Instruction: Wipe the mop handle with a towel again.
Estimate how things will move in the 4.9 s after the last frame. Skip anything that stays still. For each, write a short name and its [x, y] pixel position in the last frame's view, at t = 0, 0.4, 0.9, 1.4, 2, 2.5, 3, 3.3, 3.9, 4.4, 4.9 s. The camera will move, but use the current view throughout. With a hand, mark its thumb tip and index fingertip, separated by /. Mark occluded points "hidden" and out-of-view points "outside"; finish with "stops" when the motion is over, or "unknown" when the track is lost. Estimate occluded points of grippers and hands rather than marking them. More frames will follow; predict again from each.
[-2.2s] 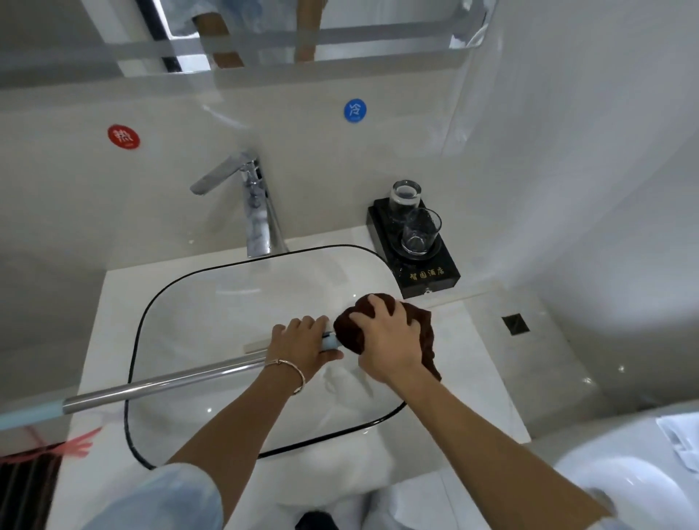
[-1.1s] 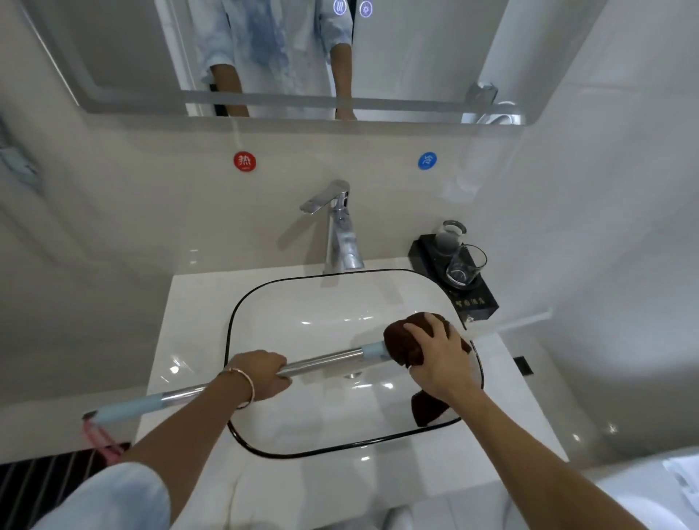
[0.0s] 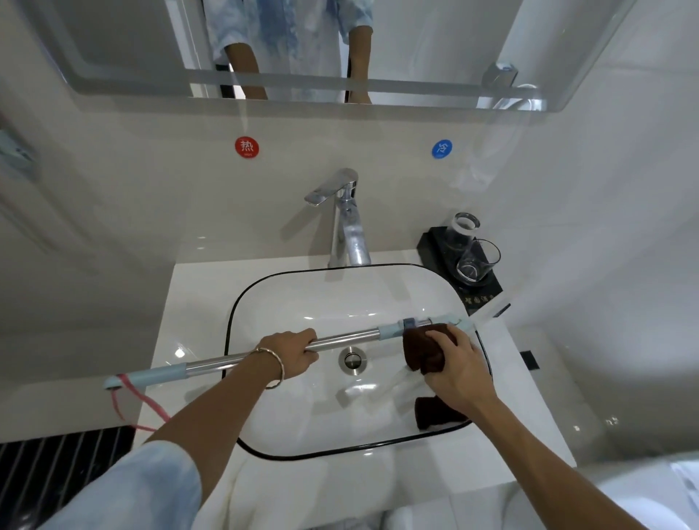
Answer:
dark brown towel: [429, 363] [392, 356] [435, 334] [358, 363] [388, 363] [463, 350] [463, 347] [458, 342] [483, 343] [486, 348] [542, 337]
steel and blue mop handle with red loop: [344, 340] [340, 355] [338, 340] [328, 347] [326, 351] [338, 346] [329, 351] [342, 346] [348, 345] stops
left hand: [315, 349]/[311, 342] [315, 373]/[323, 367] [303, 352]/[310, 337] [305, 357]/[310, 346] [300, 360]/[309, 349] [301, 360]/[306, 350] [404, 352]/[387, 326] [420, 348]/[405, 322] [415, 348]/[404, 325] stops
right hand: [425, 368]/[426, 332] [386, 386]/[390, 337] [431, 351]/[426, 308] [340, 425]/[335, 369] [372, 385]/[371, 339] [463, 356]/[459, 323] [459, 353]/[453, 321] [455, 357]/[443, 321] [484, 355]/[468, 323] [489, 361]/[471, 329] [532, 338]/[516, 312]

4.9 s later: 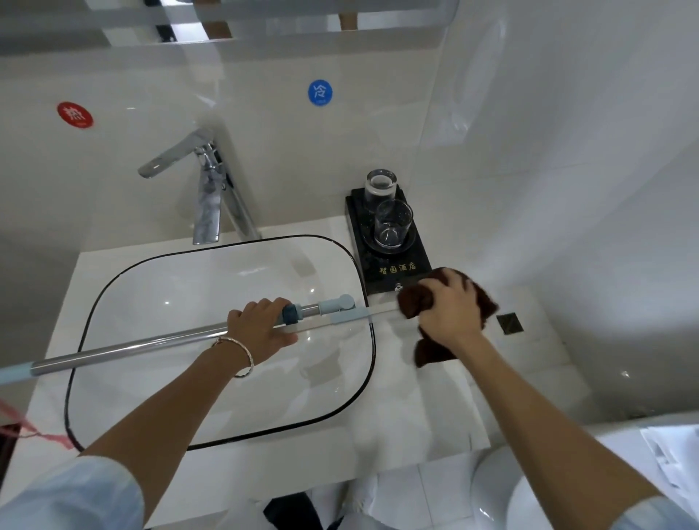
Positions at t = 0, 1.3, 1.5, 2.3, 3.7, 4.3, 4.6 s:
dark brown towel: [442, 309] [299, 303] [268, 351] [238, 361] [282, 349] [413, 359] [406, 383]
steel and blue mop handle with red loop: [213, 331] [256, 323] [244, 339] [214, 350] [339, 249] [378, 266] [396, 276]
left hand: [296, 328]/[289, 305] [199, 339]/[193, 339] [209, 354]/[217, 329] [76, 385]/[55, 395] [233, 305]/[211, 317] [274, 313]/[266, 322] [298, 307]/[288, 311]
right hand: [428, 312]/[418, 282] [308, 316]/[310, 269] [269, 354]/[273, 310] [213, 342]/[234, 328] [298, 339]/[276, 295] [379, 369]/[383, 345] [344, 298]/[331, 269]

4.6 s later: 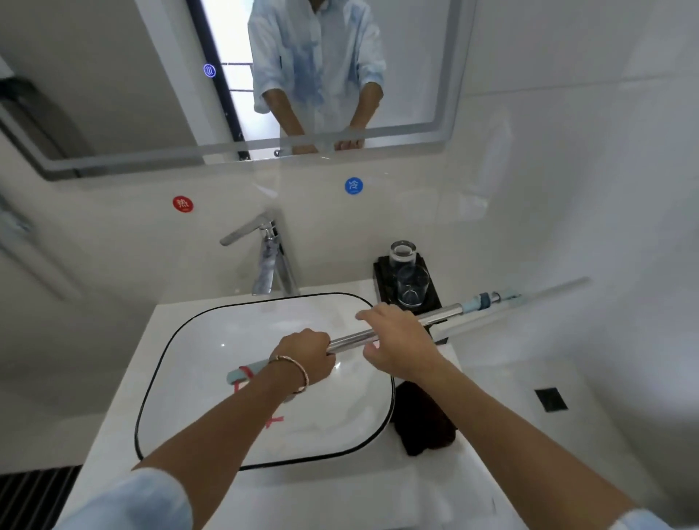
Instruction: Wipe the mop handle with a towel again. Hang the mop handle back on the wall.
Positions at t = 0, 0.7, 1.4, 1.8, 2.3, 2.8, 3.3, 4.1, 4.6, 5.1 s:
steel and blue mop handle with red loop: [410, 323] [389, 316] outside outside outside outside outside outside outside outside
left hand: [329, 347]/[320, 351] [205, 316]/[236, 315] unknown
right hand: [366, 339]/[357, 316] [316, 309]/[309, 309] outside unknown

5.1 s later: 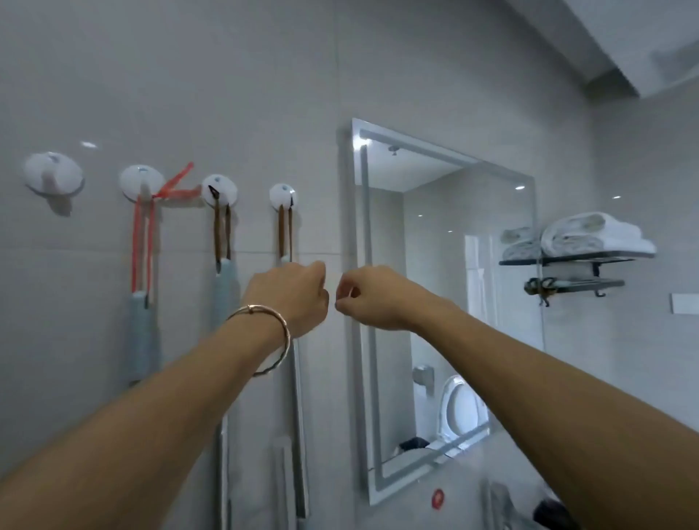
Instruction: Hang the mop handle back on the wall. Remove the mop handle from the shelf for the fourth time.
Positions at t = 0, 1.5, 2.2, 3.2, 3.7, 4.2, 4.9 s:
dark brown towel: [555, 514] [555, 514] hidden hidden hidden hidden outside
steel and blue mop handle with brown loop: [573, 283] [573, 283] [573, 283] [582, 282] [588, 277] [634, 323] outside
left hand: [322, 279]/[318, 278] outside [605, 309]/[597, 302] [568, 285]/[564, 285] [571, 287]/[570, 284] [613, 348]/[602, 343] outside
right hand: [337, 298]/[334, 299] outside [624, 333]/[615, 334] [618, 334]/[610, 338] [625, 345]/[618, 349] [642, 401]/[633, 407] outside

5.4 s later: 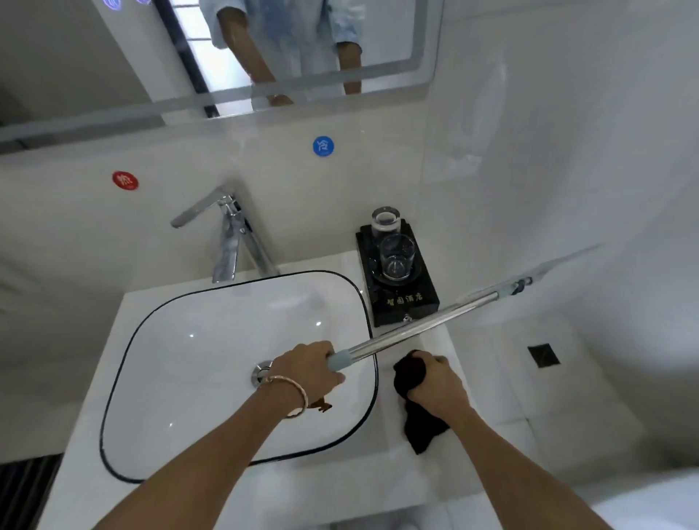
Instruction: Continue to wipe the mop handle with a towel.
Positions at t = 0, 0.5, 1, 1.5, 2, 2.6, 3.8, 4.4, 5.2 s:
dark brown towel: [419, 400] [439, 378] [241, 390] [213, 416] [192, 419] [246, 400] [200, 405] [297, 392] [336, 377]
steel and blue mop handle with brown loop: [437, 319] [437, 307] [295, 399] [285, 403] [290, 398] [297, 396] [295, 393] [290, 390] [298, 390]
left hand: [345, 370]/[334, 364] [305, 358]/[293, 359] [113, 440]/[93, 447] [114, 462]/[107, 458] [114, 465]/[114, 440] [127, 461]/[116, 441] [118, 452]/[112, 435] [133, 433]/[125, 413] [227, 412]/[220, 377]
right hand: [404, 393]/[408, 359] [405, 381]/[381, 331] [148, 426]/[154, 357] [137, 452]/[152, 380] [110, 462]/[114, 401] [180, 445]/[184, 389] [137, 447]/[126, 395] [254, 445]/[238, 390] [300, 396]/[294, 348]

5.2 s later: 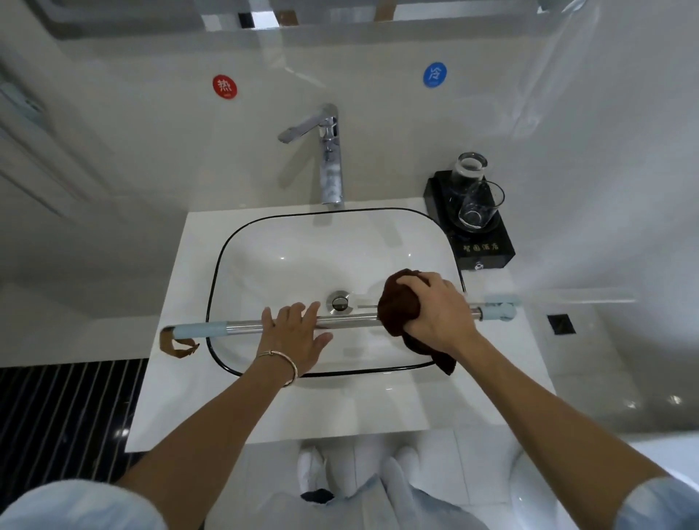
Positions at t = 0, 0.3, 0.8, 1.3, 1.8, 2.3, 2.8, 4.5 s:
dark brown towel: [408, 313] [357, 317] [391, 312] [356, 318] [244, 331] [261, 325] [275, 336] [265, 327]
left hand: [328, 328]/[315, 297] [326, 331]/[312, 295] [316, 333]/[298, 288] [217, 329]/[222, 330] [223, 337]/[214, 336] [235, 345]/[237, 320] [261, 352]/[272, 298] [259, 363]/[246, 293]
right hand: [403, 319]/[396, 276] [358, 335]/[348, 289] [384, 324]/[384, 282] [347, 329]/[348, 287] [241, 348]/[239, 301] [265, 352]/[259, 296] [272, 342]/[276, 301] [276, 353]/[264, 295]

